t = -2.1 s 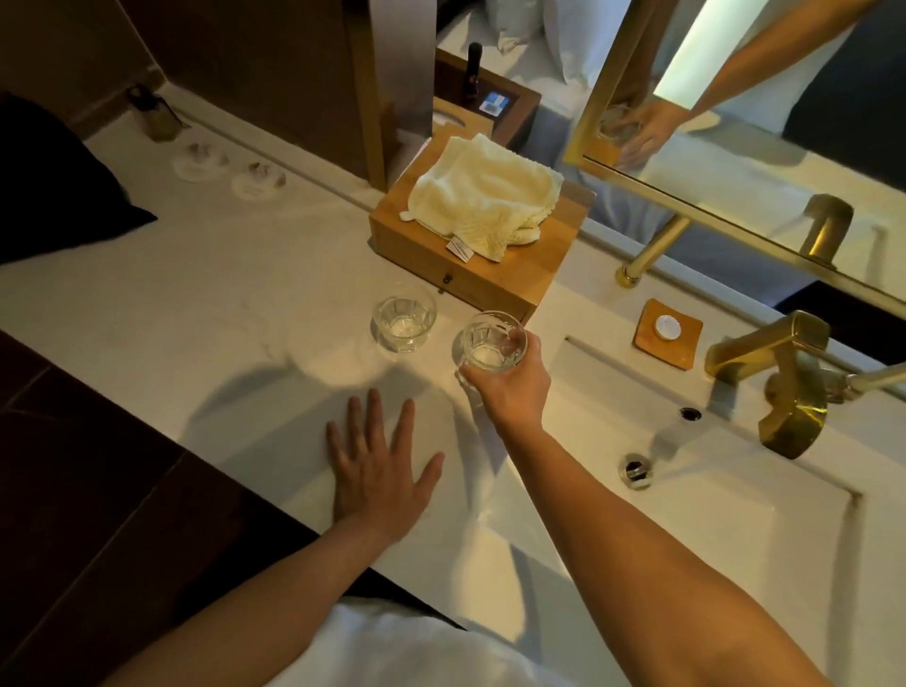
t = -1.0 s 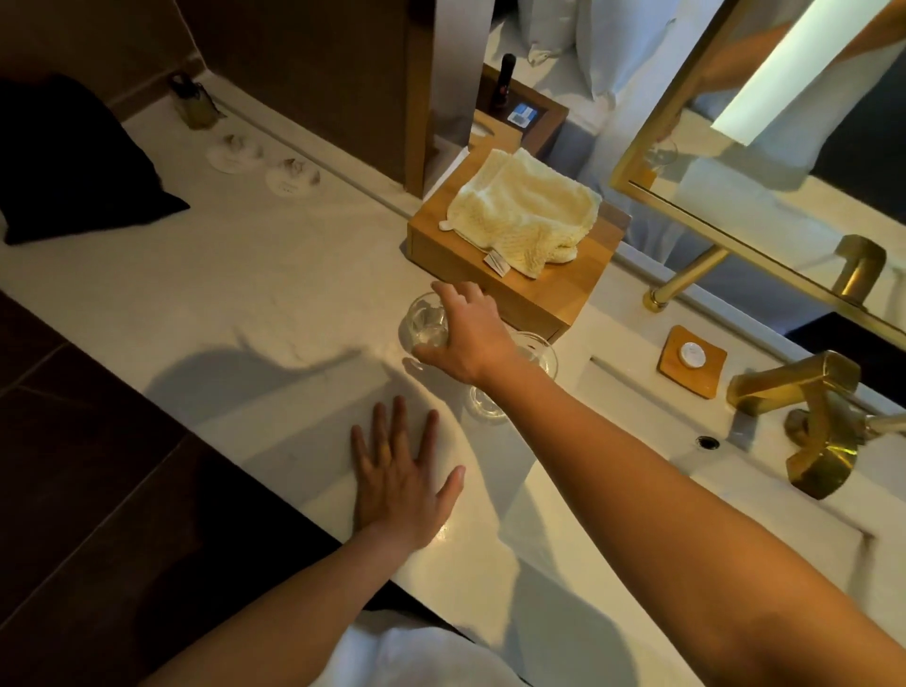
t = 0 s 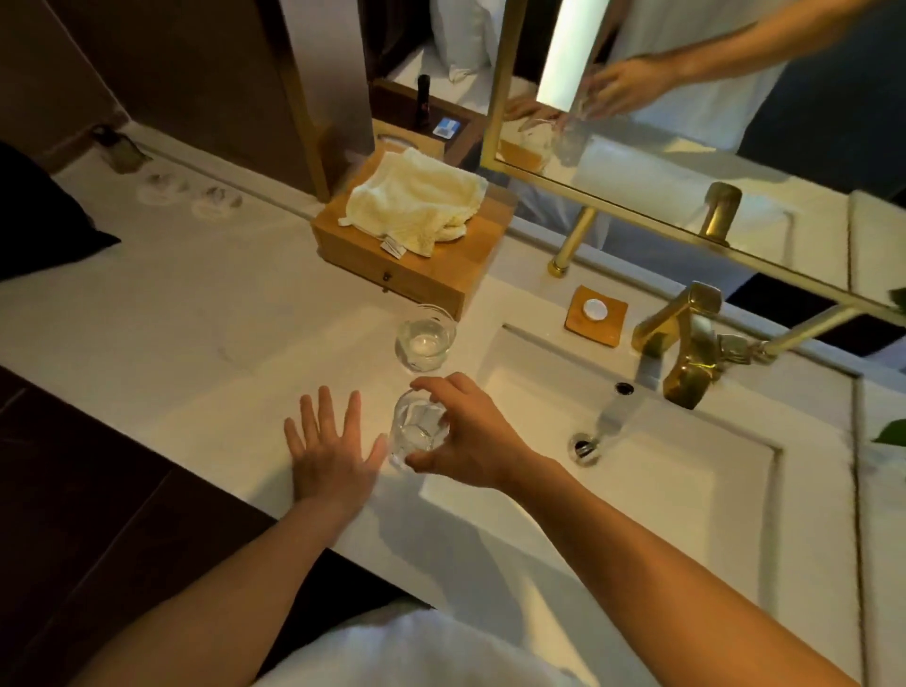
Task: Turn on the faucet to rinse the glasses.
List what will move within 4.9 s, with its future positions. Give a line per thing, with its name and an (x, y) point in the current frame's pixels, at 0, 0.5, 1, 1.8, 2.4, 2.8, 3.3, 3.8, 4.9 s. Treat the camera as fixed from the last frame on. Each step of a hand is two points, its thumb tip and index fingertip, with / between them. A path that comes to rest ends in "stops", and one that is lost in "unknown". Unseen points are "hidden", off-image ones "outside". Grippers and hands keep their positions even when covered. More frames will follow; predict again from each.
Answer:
clear drinking glass: (419, 426) (620, 436) (632, 426) (647, 418) (644, 435) (645, 430) (649, 430) (647, 429) (633, 424)
left hand: (378, 446)/(347, 402) (431, 460)/(400, 426) (463, 467)/(455, 433) (646, 456)/(641, 447) (632, 460)/(633, 455) (626, 455)/(648, 452) (674, 427)/(658, 450) (671, 416)/(679, 421) (672, 430)/(659, 453)
right hand: (401, 457)/(409, 384) (597, 457)/(622, 407) (612, 445)/(642, 405) (640, 462)/(633, 406) (647, 477)/(625, 413) (624, 458)/(629, 414) (626, 437)/(636, 412) (656, 406)/(643, 406) (648, 415)/(625, 424)

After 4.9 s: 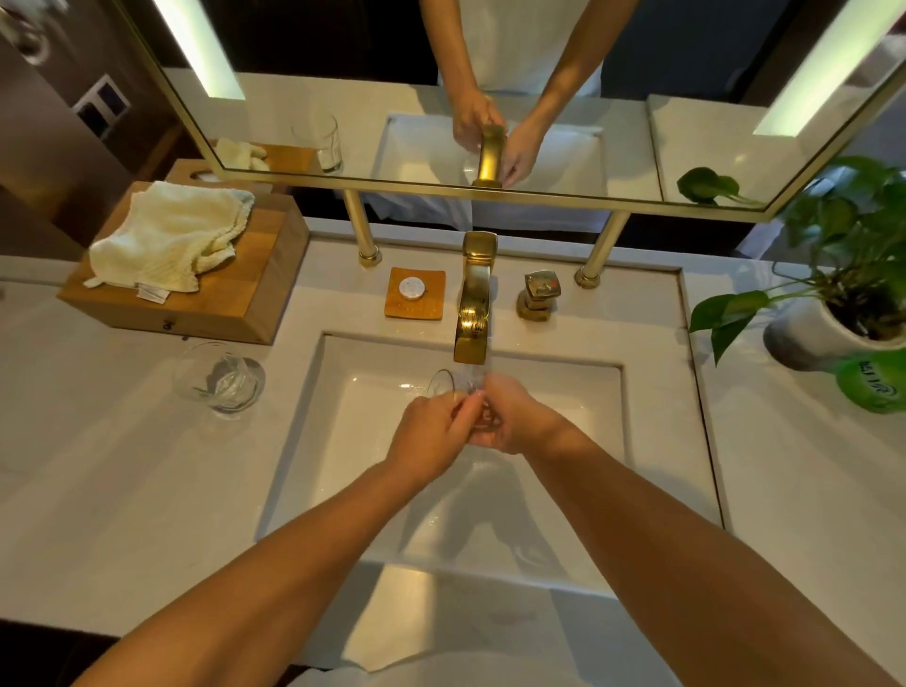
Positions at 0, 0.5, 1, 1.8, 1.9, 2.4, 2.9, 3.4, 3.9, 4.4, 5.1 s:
clear drinking glass: (452, 394) (458, 394) (467, 402) (458, 390) (465, 390) (467, 410) (463, 407) (477, 404) (476, 393) (473, 389) (473, 381)
left hand: (477, 389)/(481, 415) (468, 373)/(478, 399) (467, 386)/(478, 390) (491, 379)/(481, 394) (490, 384)/(480, 403) (459, 402)/(474, 404) (463, 382)/(474, 412) (504, 389)/(492, 414) (513, 411)/(467, 365) (508, 408)/(462, 363) (507, 404)/(466, 353)
right hand: (467, 379)/(450, 396) (471, 383)/(461, 393) (466, 370)/(462, 381) (478, 378)/(467, 388) (467, 395)/(456, 401) (459, 384)/(459, 387) (468, 398)/(458, 409) (477, 391)/(464, 395) (482, 380)/(449, 384) (539, 354)/(533, 358) (528, 307)/(532, 282)

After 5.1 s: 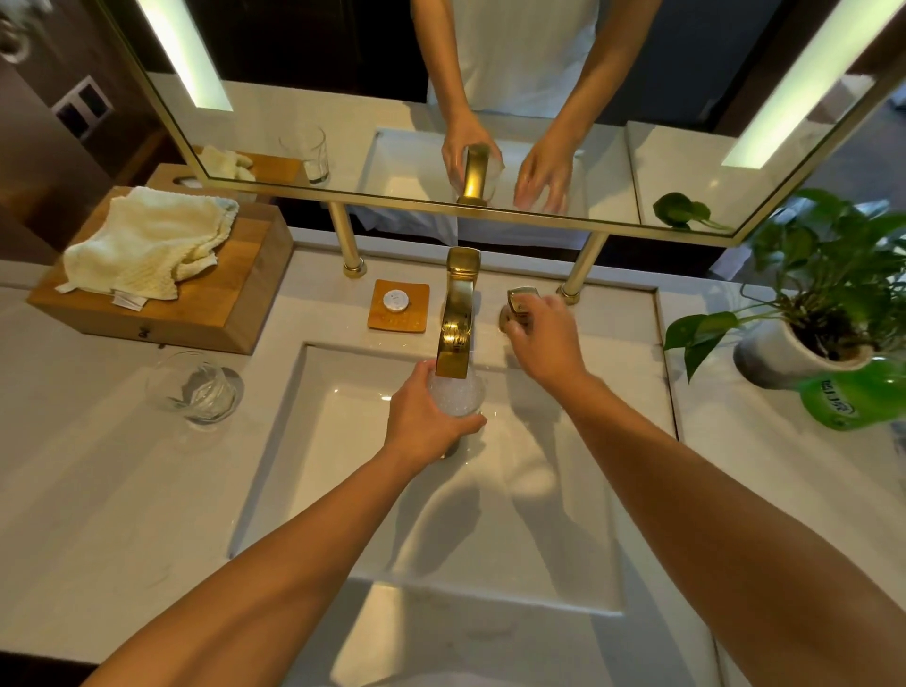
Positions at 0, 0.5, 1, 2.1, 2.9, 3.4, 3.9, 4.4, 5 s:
clear drinking glass: (454, 394) (456, 390) (451, 397) (440, 432) (427, 447) (411, 451) (389, 461) (239, 482) (142, 476)
left hand: (487, 418)/(448, 366) (490, 408)/(449, 367) (485, 417)/(443, 370) (458, 450)/(429, 379) (252, 506)/(193, 479) (255, 508)/(194, 479) (261, 509)/(198, 480) (269, 520)/(239, 443) (145, 508)/(143, 442)
right hand: (510, 322)/(514, 298) (529, 327)/(514, 284) (509, 312)/(525, 262) (442, 396)/(439, 402) (403, 423)/(430, 418) (382, 470)/(396, 423) (359, 432)/(394, 431) (240, 445)/(206, 484) (168, 452)/(148, 460)

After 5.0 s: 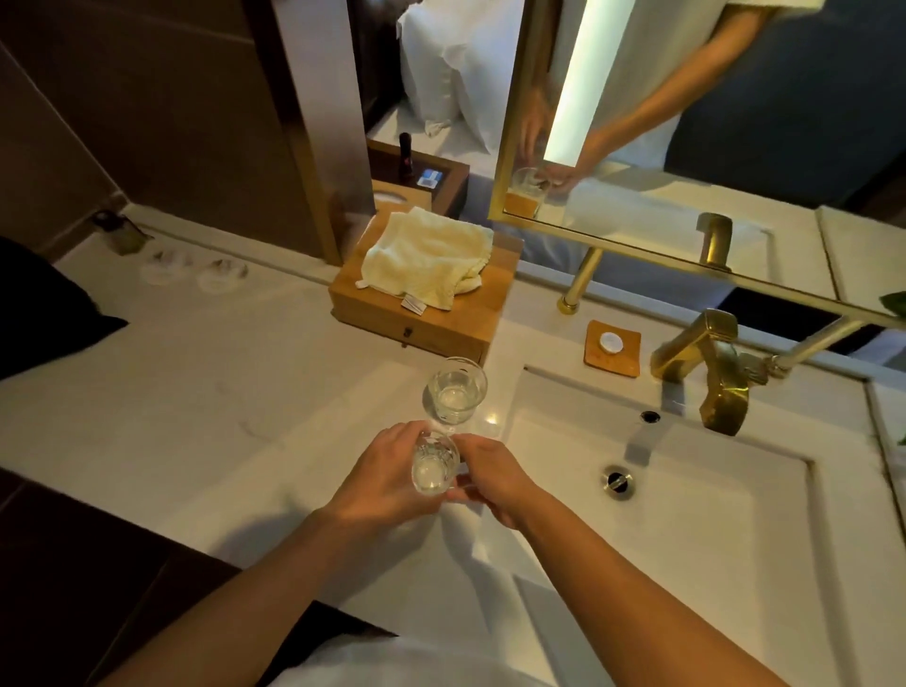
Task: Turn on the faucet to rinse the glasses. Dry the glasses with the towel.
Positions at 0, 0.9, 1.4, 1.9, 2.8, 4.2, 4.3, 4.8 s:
pale yellow towel: (426, 256) (426, 256) (426, 256) (426, 256) (434, 253) (589, 357) (597, 365) (579, 370)
left hand: (467, 495)/(444, 434) (459, 502)/(447, 412) (459, 525)/(396, 480) (406, 531)/(396, 504) (423, 247)/(391, 228) (559, 299)/(548, 281) (558, 301)/(552, 287) (537, 324)/(507, 303)
right hand: (449, 446)/(432, 449) (490, 464)/(481, 474) (541, 551)/(528, 539) (534, 472)/(534, 454) (446, 246)/(486, 251) (621, 350)/(574, 353) (659, 315)/(590, 321) (612, 343)/(593, 338)

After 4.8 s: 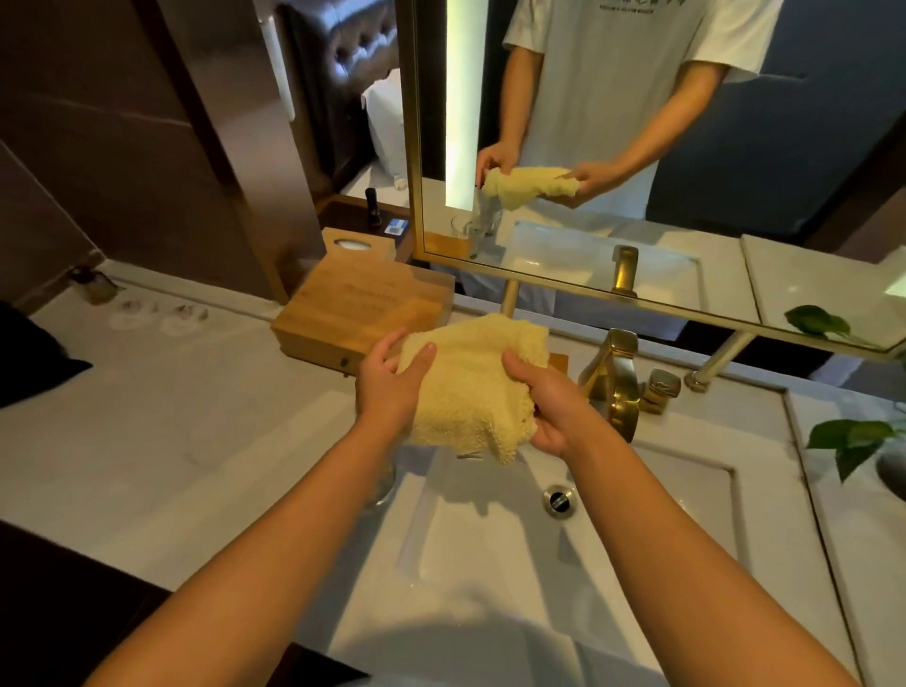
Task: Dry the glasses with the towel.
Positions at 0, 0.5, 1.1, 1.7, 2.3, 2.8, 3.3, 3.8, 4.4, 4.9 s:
clear drinking glass: (382, 411) (385, 408) (384, 384) (493, 365) (524, 427) (576, 442) (561, 446) (551, 484) (524, 530) (528, 495)
pale yellow towel: (474, 385) (494, 404) (486, 420) (512, 418) (579, 433) (609, 430) (595, 469) (583, 490) (556, 530) (569, 526)
left hand: (432, 345)/(411, 329) (406, 427)/(382, 380) (405, 408)/(394, 355) (529, 401)/(501, 346) (554, 472)/(577, 434) (619, 510)/(629, 434) (595, 493)/(610, 418) (561, 541)/(584, 476) (528, 589)/(553, 552) (571, 494)/(564, 448)
right hand: (499, 359)/(486, 356) (511, 380)/(494, 383) (499, 388)/(485, 391) (539, 364)/(496, 356) (579, 503)/(572, 457) (611, 504)/(581, 479) (587, 492)/(561, 440) (583, 533)/(557, 515) (588, 565)/(570, 561) (543, 511)/(523, 475)

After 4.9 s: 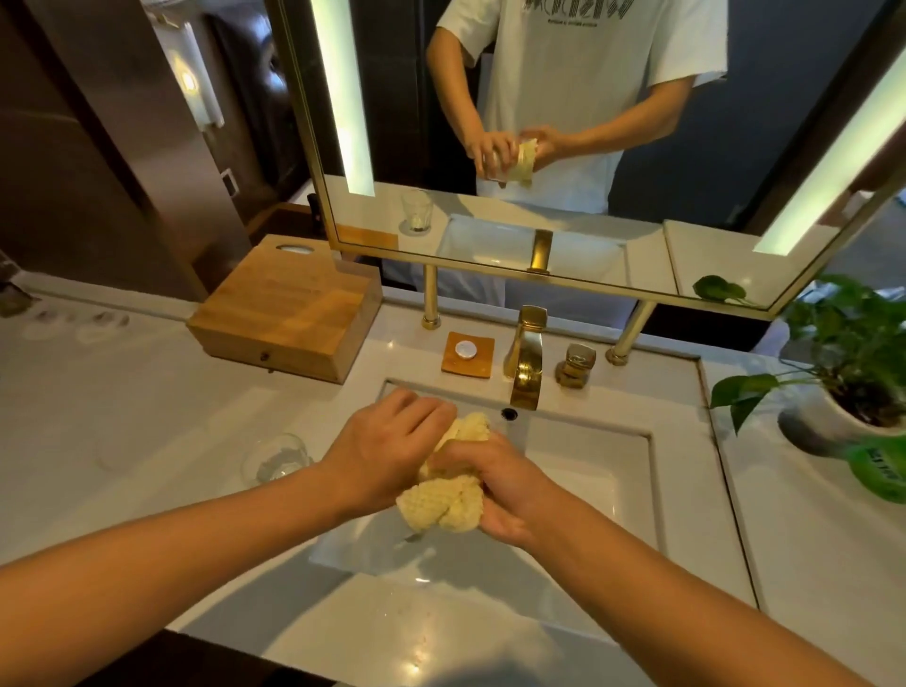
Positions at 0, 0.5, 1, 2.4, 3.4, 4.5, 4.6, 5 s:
clear drinking glass: (422, 460) (406, 470) (443, 483) (423, 477) (487, 427) (460, 433) (466, 440) (456, 455)
pale yellow towel: (449, 482) (441, 460) (453, 524) (474, 463) (489, 494) (463, 423) (466, 430) (476, 482)
left hand: (458, 454)/(453, 411) (417, 521)/(439, 492) (437, 509)/(455, 456) (418, 529)/(453, 496) (512, 469)/(495, 362) (437, 387)/(462, 390) (447, 383)/(455, 388) (474, 453)/(470, 418)
right hand: (419, 467)/(404, 436) (434, 510)/(428, 489) (410, 517)/(415, 487) (458, 491)/(438, 475) (503, 382)/(454, 399) (459, 388)/(463, 376) (465, 384)/(465, 380) (440, 406)/(426, 421)

